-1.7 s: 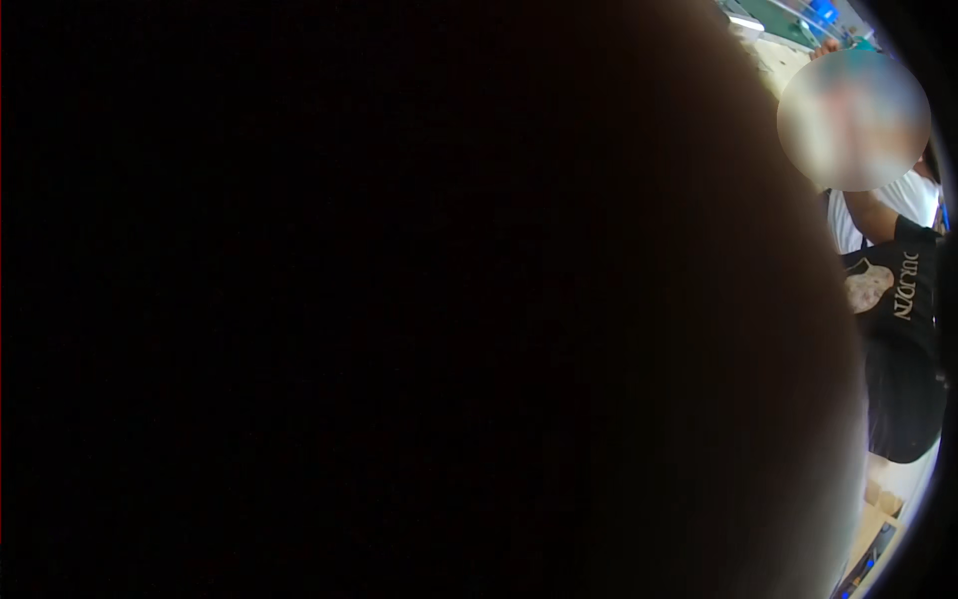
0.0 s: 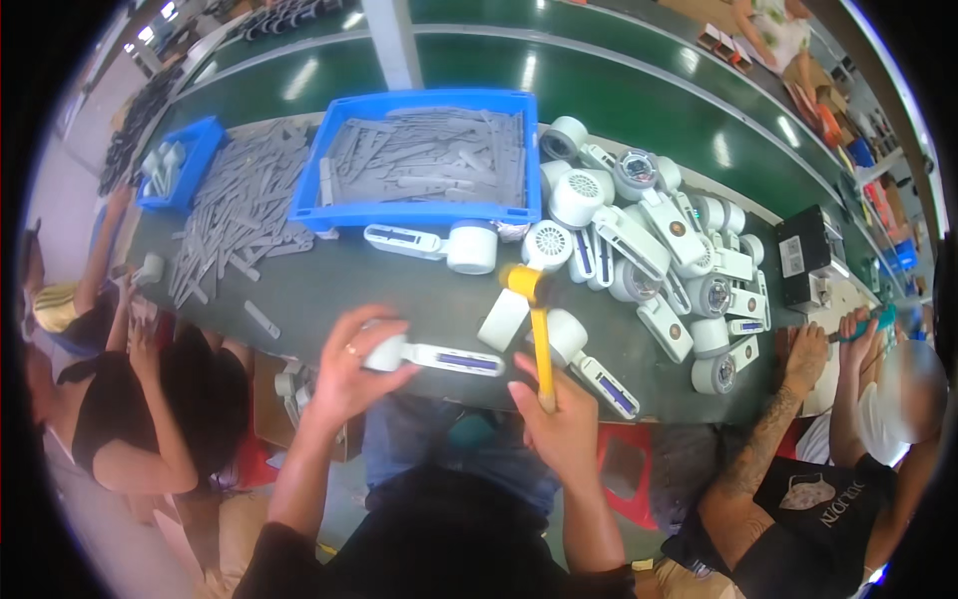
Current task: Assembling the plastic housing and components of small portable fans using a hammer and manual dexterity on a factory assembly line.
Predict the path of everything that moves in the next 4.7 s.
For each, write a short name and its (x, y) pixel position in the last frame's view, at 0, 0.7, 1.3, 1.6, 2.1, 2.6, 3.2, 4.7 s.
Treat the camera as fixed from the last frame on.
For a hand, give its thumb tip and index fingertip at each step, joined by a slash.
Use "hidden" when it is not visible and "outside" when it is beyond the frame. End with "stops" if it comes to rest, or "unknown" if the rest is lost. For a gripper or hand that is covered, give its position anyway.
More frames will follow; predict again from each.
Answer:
yellow-handled mallet: (537, 329) (684, 320) (337, 115) (679, 261) (665, 345) (675, 338) (679, 334) (710, 405)
white fan with exposed purple battery: (427, 355) (449, 351) stops
white portable fan: (587, 364) (608, 315) (351, 142) (343, 114) stops
bunch of white portable fans: (636, 250) (636, 250) (636, 250) (636, 250) (647, 251) (617, 137) (399, 159) (398, 154)
left hand: (414, 370)/(407, 329) (440, 371)/(430, 314) (439, 364)/(429, 308) (470, 310)/(481, 249) (598, 251)/(636, 238) (607, 159)/(593, 130) (442, 145)/(397, 138) (688, 319)/(724, 266)
right hand: (529, 396)/(532, 373) (634, 364)/(652, 348) (370, 156)/(396, 153) (617, 295)/(618, 274) (623, 371)/(616, 353) (627, 370)/(621, 351) (634, 367)/(628, 348) (648, 400)/(638, 390)

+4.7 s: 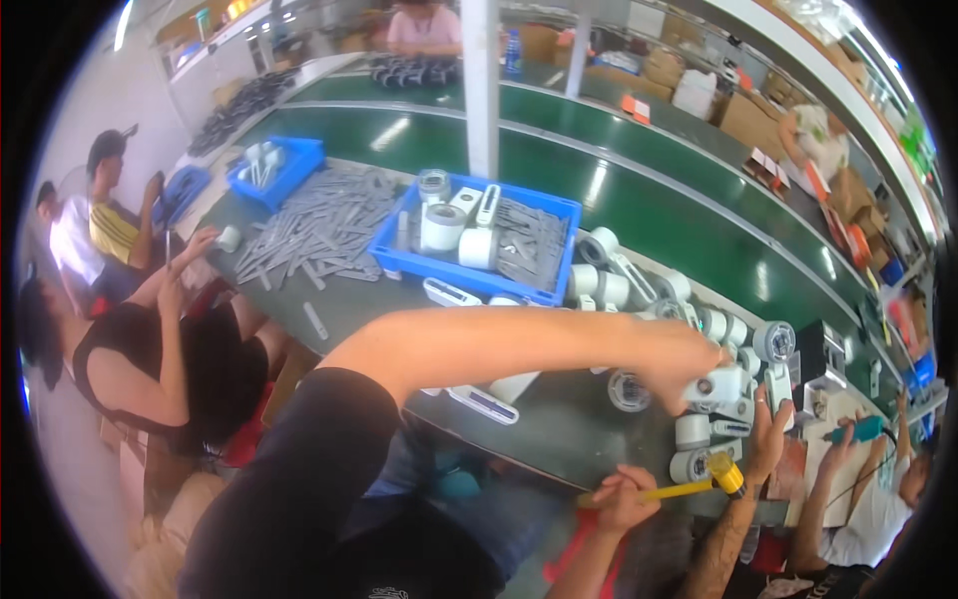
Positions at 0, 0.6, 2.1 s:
yellow-handled mallet: (684, 488) (680, 470) (699, 464)
bunch of white portable fans: (714, 385) (392, 203) (421, 222)
left hand: (669, 403)/(709, 360) (425, 172)/(426, 176) (312, 293)/(317, 278)
right hand: (625, 476)/(618, 466) (628, 472)/(623, 460) (650, 466)/(645, 453)

